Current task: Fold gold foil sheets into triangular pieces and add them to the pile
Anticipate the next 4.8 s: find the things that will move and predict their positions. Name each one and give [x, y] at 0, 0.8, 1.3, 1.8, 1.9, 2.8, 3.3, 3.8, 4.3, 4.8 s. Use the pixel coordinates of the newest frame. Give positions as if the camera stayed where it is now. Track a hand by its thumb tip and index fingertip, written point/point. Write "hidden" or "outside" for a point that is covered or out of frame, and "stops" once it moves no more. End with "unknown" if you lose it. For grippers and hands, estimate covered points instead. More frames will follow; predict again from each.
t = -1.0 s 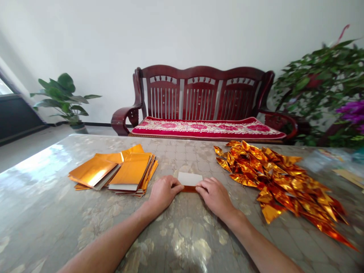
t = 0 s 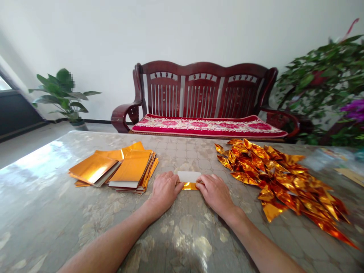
left hand: [182, 182]/[176, 186] [185, 189]/[192, 187] [185, 198]/[191, 190] [178, 199]/[184, 187] [176, 199]/[183, 187] [176, 184]/[177, 184] [179, 188]/[181, 184] [171, 187]/[178, 186] [171, 183]/[177, 183] [172, 180]/[177, 179]
right hand: [198, 183]/[198, 184] [199, 184]/[200, 181] [197, 196]/[191, 188] [206, 199]/[198, 188] [207, 199]/[200, 188] [208, 190]/[204, 194] [206, 183]/[202, 182] [202, 186]/[198, 183] [210, 187]/[199, 179] [200, 190]/[194, 184]

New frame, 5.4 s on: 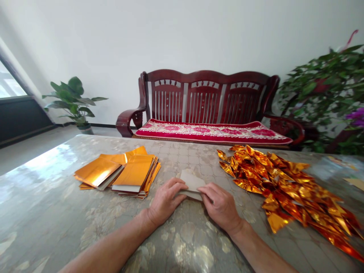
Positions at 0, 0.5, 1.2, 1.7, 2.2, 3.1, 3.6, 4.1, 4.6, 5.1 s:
gold foil sheet with white backing: [192, 186] [191, 188] [190, 195] [189, 200] [184, 199] [191, 197] [193, 198] [193, 195] [193, 191] [192, 191]
left hand: [183, 194]/[187, 188] [177, 186]/[180, 188] [177, 188]/[180, 191] [177, 189]/[183, 186] [177, 188]/[184, 189] [185, 201]/[186, 200] [187, 207]/[187, 202] [184, 199]/[183, 203] [185, 191]/[182, 196] [183, 189]/[179, 194]
right hand: [204, 192]/[198, 190] [204, 193]/[199, 185] [203, 193]/[198, 182] [198, 202]/[187, 203] [191, 210]/[183, 209] [199, 197]/[196, 199] [202, 205]/[200, 204] [203, 201]/[201, 203] [204, 190]/[203, 195] [203, 190]/[203, 195]

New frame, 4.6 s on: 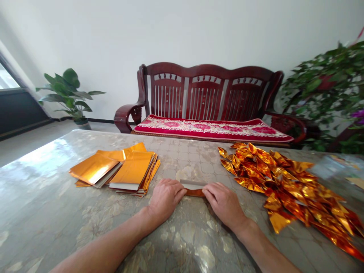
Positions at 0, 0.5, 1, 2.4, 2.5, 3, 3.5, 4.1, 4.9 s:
left hand: [185, 190]/[182, 194] [183, 188]/[179, 192] [182, 188]/[179, 192] [182, 186]/[177, 190] [182, 185]/[178, 189] [182, 187]/[180, 185] [189, 199]/[194, 194] [197, 216]/[199, 193] [187, 214]/[187, 193]
right hand: [205, 189]/[204, 194] [204, 189]/[204, 193] [205, 188]/[205, 193] [205, 188]/[205, 192] [205, 188]/[205, 192] [205, 189]/[206, 192] [206, 187]/[207, 192] [203, 194]/[199, 192] [210, 206]/[200, 193]

